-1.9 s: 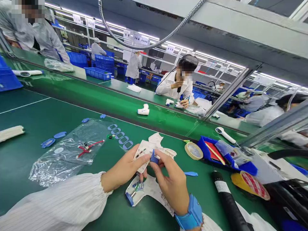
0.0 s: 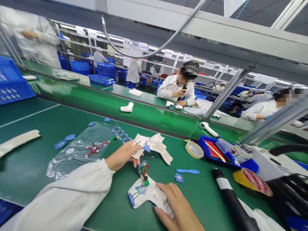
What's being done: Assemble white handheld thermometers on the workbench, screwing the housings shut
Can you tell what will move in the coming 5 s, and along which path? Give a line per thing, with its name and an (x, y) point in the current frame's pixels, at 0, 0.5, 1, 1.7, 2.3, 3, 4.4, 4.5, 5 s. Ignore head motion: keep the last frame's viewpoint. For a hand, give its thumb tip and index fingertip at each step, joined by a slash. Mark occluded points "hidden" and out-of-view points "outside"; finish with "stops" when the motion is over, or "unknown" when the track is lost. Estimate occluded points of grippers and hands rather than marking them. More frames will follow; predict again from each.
white housing half with button holes: (150, 145) (147, 158) (139, 159) stops
white ribbed housing half: (152, 194) (161, 187) (172, 179) (152, 205) (155, 202) (154, 210) (157, 210) (157, 209) (157, 207)
green circuit board with wires: (142, 171) (153, 167) (166, 161) (173, 184) (171, 196) (169, 213) (168, 217) (168, 216) (166, 215)
blue plastic trigger: (147, 148) (144, 159) (142, 160) (139, 161) stops
round blue sensor cap: (131, 200) (143, 184) (155, 167) (164, 166) (169, 173) (169, 176) (169, 182) (170, 182) (168, 179)
left hand: (146, 146)/(143, 148) (141, 156)/(140, 155) (159, 175)/(160, 164) (170, 190)/(169, 183) (165, 198)/(173, 171) (164, 197)/(172, 185) (162, 206)/(169, 173) (162, 208)/(169, 173) (163, 204)/(168, 170)

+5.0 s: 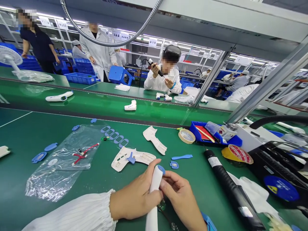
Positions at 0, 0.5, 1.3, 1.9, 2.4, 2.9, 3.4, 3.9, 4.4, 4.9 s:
white ribbed housing half: (154, 198) (157, 192) (142, 200) (127, 189) (146, 195) (125, 181) (127, 193) (123, 204) (120, 196) (123, 198)
green circuit board with wires: (162, 205) (162, 206) (164, 197) (154, 197) stops
blue button strip: hidden hidden hidden (145, 162) (143, 158) (140, 153) (143, 161) (144, 176) (143, 180) (141, 167)
round blue sensor cap: (161, 169) (161, 168) (163, 169) (155, 167) stops
left hand: (158, 194)/(161, 161) (157, 193)/(157, 158) (154, 189)/(163, 163) (146, 169)/(153, 149) (150, 169)/(155, 147) (142, 161)/(151, 144) (145, 150)/(154, 146) (150, 155)/(160, 160) (151, 153)/(153, 193) (145, 147)/(157, 157)
right hand: (157, 178)/(156, 177) (158, 178)/(157, 175) (162, 170)/(166, 175) (171, 164)/(171, 167) (141, 183)/(135, 183) (157, 181)/(150, 176) (146, 168)/(143, 160) (147, 180)/(143, 170) (140, 188)/(144, 180) (143, 172)/(139, 162)

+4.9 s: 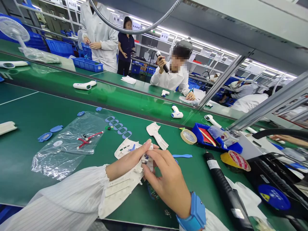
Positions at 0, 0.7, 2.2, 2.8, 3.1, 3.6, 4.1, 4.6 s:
white housing half with button holes: (128, 148) (128, 148) (128, 148) (138, 149) (133, 138) (131, 125) (136, 155) (134, 160)
white ribbed housing half: (124, 185) (124, 178) outside outside outside hidden hidden hidden
blue plastic trigger: (133, 148) (133, 148) (133, 148) (134, 150) (129, 142) (128, 129) (139, 150) (137, 157)
blue button strip: (146, 158) (147, 158) hidden (163, 156) (156, 145) (152, 145) (152, 148) (144, 156)
left hand: (152, 141)/(162, 151) (152, 140)/(154, 171) unknown
right hand: (148, 163)/(145, 154) (148, 164)/(154, 150) (159, 172)/(160, 175) (165, 155)/(162, 152) (158, 143)/(155, 140) (154, 141)/(150, 138) (153, 144)/(151, 145) (147, 153)/(145, 157)

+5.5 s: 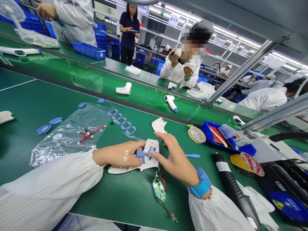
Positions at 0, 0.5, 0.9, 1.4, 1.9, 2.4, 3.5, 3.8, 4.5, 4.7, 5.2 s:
white housing half with button holes: (141, 161) (151, 151) (152, 152) (153, 151) (147, 154) (146, 156) (140, 162) (133, 160) (133, 160) (133, 160) (142, 164)
green circuit board with wires: (159, 190) (159, 190) (159, 190) (159, 190) (159, 190) (158, 189) (165, 183) (165, 182) (159, 182) (151, 196) (143, 196)
blue plastic trigger: (141, 155) (144, 151) (145, 153) (144, 153) (140, 153) (141, 155) (143, 160) (140, 157) (140, 157) (140, 157) (142, 160)
blue button strip: (151, 151) (152, 149) (152, 150) (154, 150) (149, 152) (149, 153) (150, 159) (150, 160) (150, 162) stops
round blue sensor cap: (160, 160) (160, 160) (160, 160) (160, 160) (160, 160) (160, 160) (188, 185) (186, 181) hidden hidden hidden
left hand: (141, 163)/(150, 155) (150, 153)/(150, 149) (150, 155)/(149, 151) (150, 154)/(150, 149) (146, 156)/(147, 149) (147, 158)/(148, 145) (150, 159)/(152, 146) (166, 180)/(171, 177) (147, 173)/(151, 176) (132, 184)/(136, 187) (134, 173)/(144, 170)
right hand: (152, 151)/(153, 134) (152, 148)/(152, 140) (153, 148)/(154, 144) (150, 153)/(152, 143) (168, 167)/(159, 159) (159, 185)/(153, 170) (181, 180)/(175, 181) (172, 174)/(169, 168) (177, 180)/(169, 179) (171, 180)/(163, 178) (160, 183)/(156, 185)

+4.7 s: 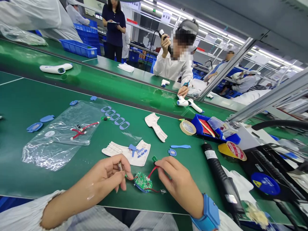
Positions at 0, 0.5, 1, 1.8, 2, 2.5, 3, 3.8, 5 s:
white housing half with button holes: (127, 153) (134, 155) stops
green circuit board with wires: (143, 182) (135, 183) (139, 178) (139, 178) (139, 178) (139, 178) (139, 178) (141, 175) (141, 174)
left hand: (125, 172)/(129, 175) (127, 163)/(137, 160) (133, 160)/(139, 157) (134, 160)/(139, 156) (134, 160)/(140, 156) (134, 160)/(140, 157) (134, 160)/(140, 155) (133, 159)/(140, 156) (133, 160)/(142, 155)
right hand: (162, 167)/(154, 166) (152, 171)/(148, 173) (147, 169)/(145, 164) (148, 165)/(144, 166) (148, 167)/(144, 167) (148, 166)/(144, 167) (147, 166)/(144, 166) (154, 165)/(151, 168) (152, 163)/(148, 165)

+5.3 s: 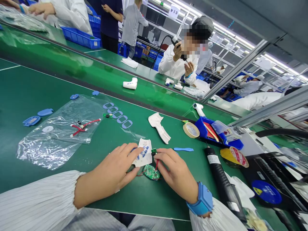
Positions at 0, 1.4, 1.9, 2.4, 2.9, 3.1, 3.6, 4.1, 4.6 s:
white housing half with button holes: (141, 154) (131, 164) (140, 155) (140, 152) (141, 151) stops
green circuit board with wires: (151, 172) (147, 172) (149, 170) (148, 168) stops
left hand: (138, 165)/(146, 151) (147, 148)/(143, 156) (141, 166)/(144, 160) (137, 161)/(145, 160) (139, 161)/(144, 159) (138, 161)/(145, 158) (137, 160)/(144, 159) (138, 161)/(144, 159) (137, 162)/(147, 153)
right hand: (160, 161)/(153, 160) (151, 161)/(146, 147) (150, 154)/(151, 145) (147, 153)/(148, 145) stops

